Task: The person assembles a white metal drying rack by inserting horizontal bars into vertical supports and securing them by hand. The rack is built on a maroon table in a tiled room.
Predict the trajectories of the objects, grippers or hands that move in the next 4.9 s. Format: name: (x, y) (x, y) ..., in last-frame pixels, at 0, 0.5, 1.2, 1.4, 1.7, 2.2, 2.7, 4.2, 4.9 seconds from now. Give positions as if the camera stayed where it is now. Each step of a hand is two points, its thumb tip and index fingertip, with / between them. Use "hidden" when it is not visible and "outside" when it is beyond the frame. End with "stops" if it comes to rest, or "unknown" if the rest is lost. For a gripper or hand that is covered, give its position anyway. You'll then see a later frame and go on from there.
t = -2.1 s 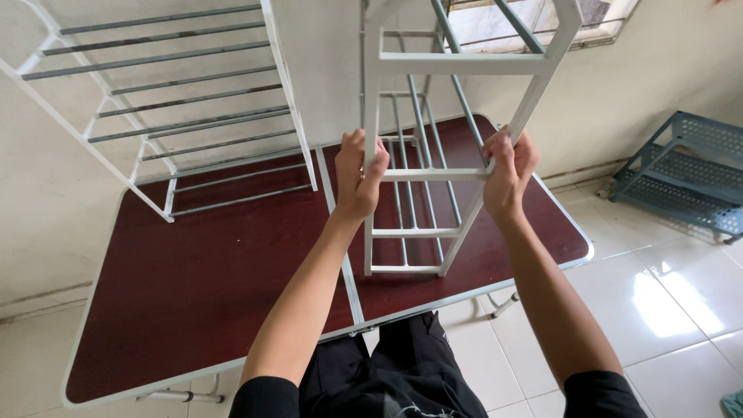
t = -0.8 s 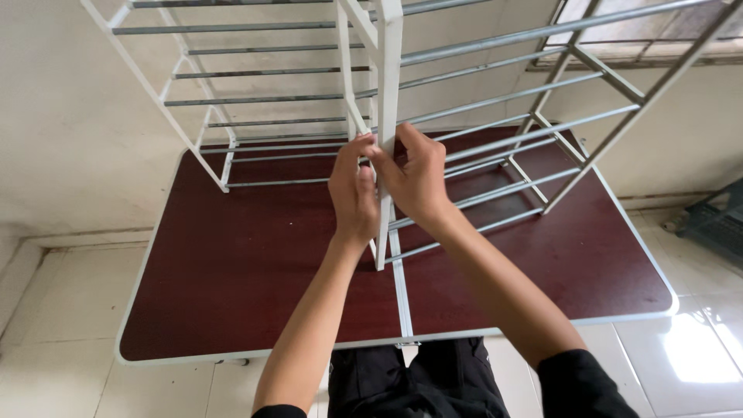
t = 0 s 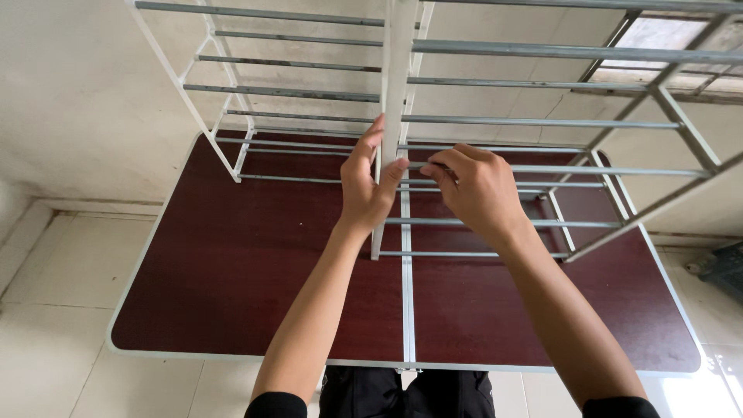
white rack with grey bars: (522, 134) (510, 129) (511, 128) (515, 130) (529, 132) (545, 130) (543, 117) (521, 133) (522, 136)
left hand: (405, 160)/(393, 133) (388, 152)/(391, 126) (390, 150)/(385, 155) (390, 149)/(384, 152) (390, 147)/(380, 132) (394, 86)/(380, 59) (393, 68)/(388, 37) (385, 156)/(379, 157) (386, 169)/(380, 168)
right hand: (424, 168)/(434, 161) (425, 162)/(436, 154) (428, 155)/(432, 161) (424, 153)/(431, 160) (425, 159)/(428, 140) (454, 85)/(464, 55) (439, 51)/(443, 63) (428, 159)/(430, 163) (434, 166)/(437, 157)

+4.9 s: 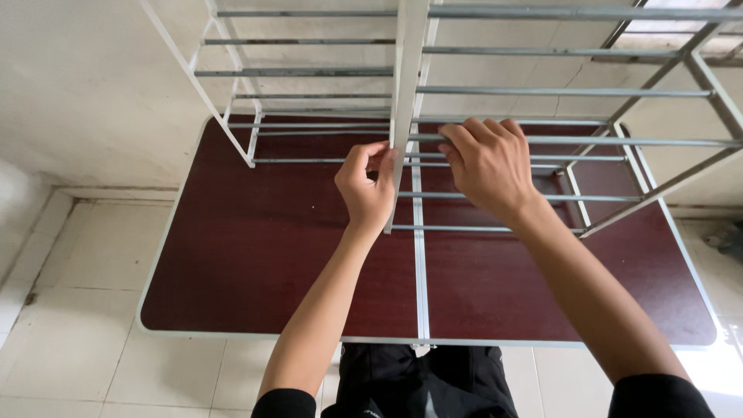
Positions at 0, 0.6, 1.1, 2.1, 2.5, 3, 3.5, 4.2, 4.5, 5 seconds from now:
white rack with grey bars: (540, 110) (518, 109) (520, 112) (521, 116) (521, 120) (510, 133) (506, 143) (513, 139) (501, 140) (466, 149)
left hand: (395, 150)/(389, 149) (388, 194)/(387, 190) (395, 192)/(389, 197) (392, 199)/(388, 197) (390, 212)/(387, 212) (384, 230)/(382, 226) (384, 230)/(381, 233) (383, 232)/(381, 233) (369, 233)/(367, 234) (346, 239)/(341, 235)
right hand: (446, 145)/(449, 136) (429, 199)/(433, 184) (435, 193)/(437, 195) (433, 196)/(432, 183) (423, 225)/(420, 216) (412, 233)/(413, 225) (411, 231)/(414, 231) (409, 233)/(411, 232) (395, 235)/(398, 233) (366, 241)/(370, 239)

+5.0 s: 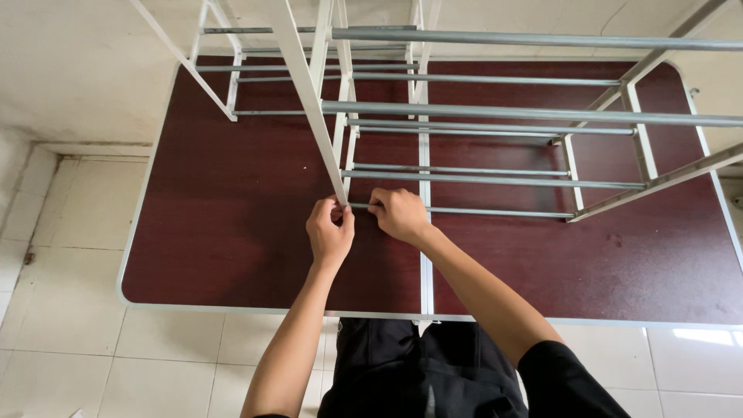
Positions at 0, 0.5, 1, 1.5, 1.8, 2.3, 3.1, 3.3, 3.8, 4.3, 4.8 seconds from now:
white rack with grey bars: (493, 99) (484, 94) (478, 95) (461, 113) (454, 117) (449, 121) (447, 122) (448, 119) (450, 120) (448, 120) (460, 105)
left hand: (348, 206)/(342, 201) (346, 210)/(328, 199) (454, 210)/(458, 200) (522, 219)/(519, 200) (521, 218)/(515, 210) (523, 216)/(511, 212) (525, 213)/(515, 205) (523, 216)/(514, 205) (516, 215)/(503, 213) (518, 212)/(506, 210) (530, 218)/(530, 202)
right hand: (371, 207)/(375, 204) (387, 210)/(382, 195) (510, 215)/(505, 205) (579, 223)/(592, 207) (571, 218)/(577, 212) (571, 217)/(574, 216) (567, 217)/(568, 215) (569, 215)/(573, 215) (564, 216)/(572, 215) (564, 217)/(569, 217) (574, 216)/(592, 198)

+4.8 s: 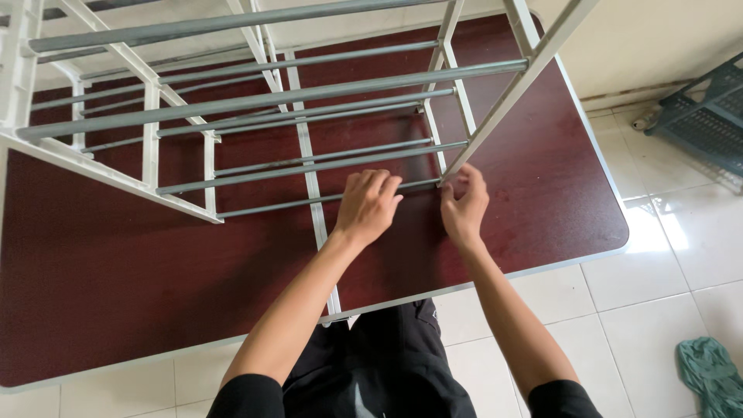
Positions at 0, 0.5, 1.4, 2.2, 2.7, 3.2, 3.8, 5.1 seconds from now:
white rack with grey bars: (308, 95) (304, 97) (304, 95) (307, 92) (309, 84) (299, 75) (298, 70) (288, 70)
left hand: (402, 195)/(398, 180) (405, 166)/(393, 155) (399, 160)/(389, 160) (406, 161)/(387, 168) (412, 170)/(398, 155) (439, 134)/(438, 122) (415, 104)/(404, 100) (422, 106)/(407, 113)
right hand: (448, 183)/(459, 163) (464, 153)/(478, 145) (467, 154)/(473, 151) (464, 155)/(475, 152) (472, 147)/(490, 135) (516, 105)/(545, 71) (505, 95)/(513, 90) (508, 94)/(521, 107)

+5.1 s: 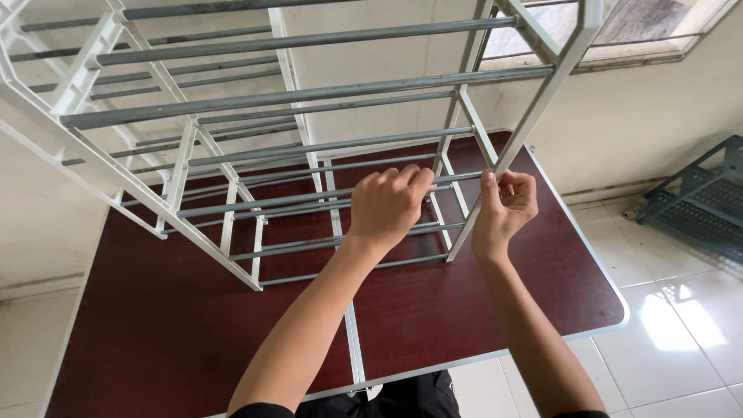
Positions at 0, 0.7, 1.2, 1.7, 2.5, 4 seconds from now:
white rack with grey bars: (337, 160) (331, 154) (320, 148) (316, 146) (316, 141) (310, 145)
left hand: (428, 180)/(418, 186) (434, 134)/(446, 122) (445, 87)/(445, 60) (445, 72)/(437, 72) (455, 71)/(439, 66) (460, 83)/(428, 86)
right hand: (489, 173)/(499, 182) (517, 99)/(566, 56) (540, 66)/(552, 54) (536, 75)/(542, 69) (512, 65)/(552, 43) (508, 50)/(533, 13)

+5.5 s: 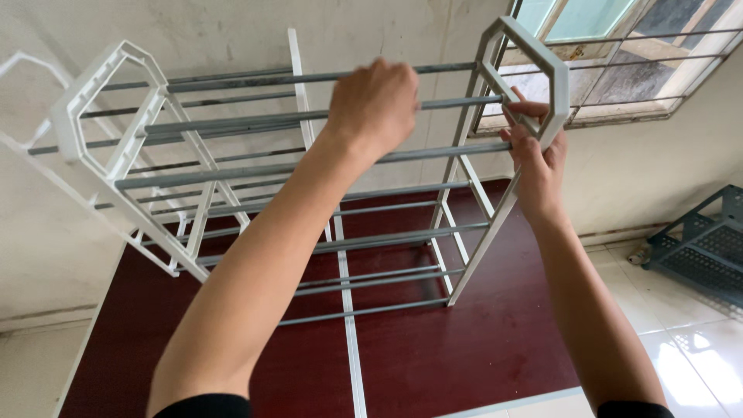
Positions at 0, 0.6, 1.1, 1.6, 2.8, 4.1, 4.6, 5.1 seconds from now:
white rack with grey bars: (331, 197) (325, 215) (336, 214) (348, 216) (352, 221) (363, 221) (354, 229) (350, 228)
left hand: (404, 100)/(392, 113) (364, 216)/(351, 214) (334, 268)/(312, 198) (332, 270)/(307, 206) (188, 228)/(217, 220) (235, 229)/(241, 217) (233, 240)/(243, 226) (157, 206)/(197, 184)
right hand: (522, 132)/(516, 106) (421, 224)/(438, 212) (366, 255)/(356, 196) (367, 245)/(366, 200) (271, 228)/(275, 208) (277, 218)/(275, 222) (272, 243)/(264, 235) (257, 217)/(259, 219)

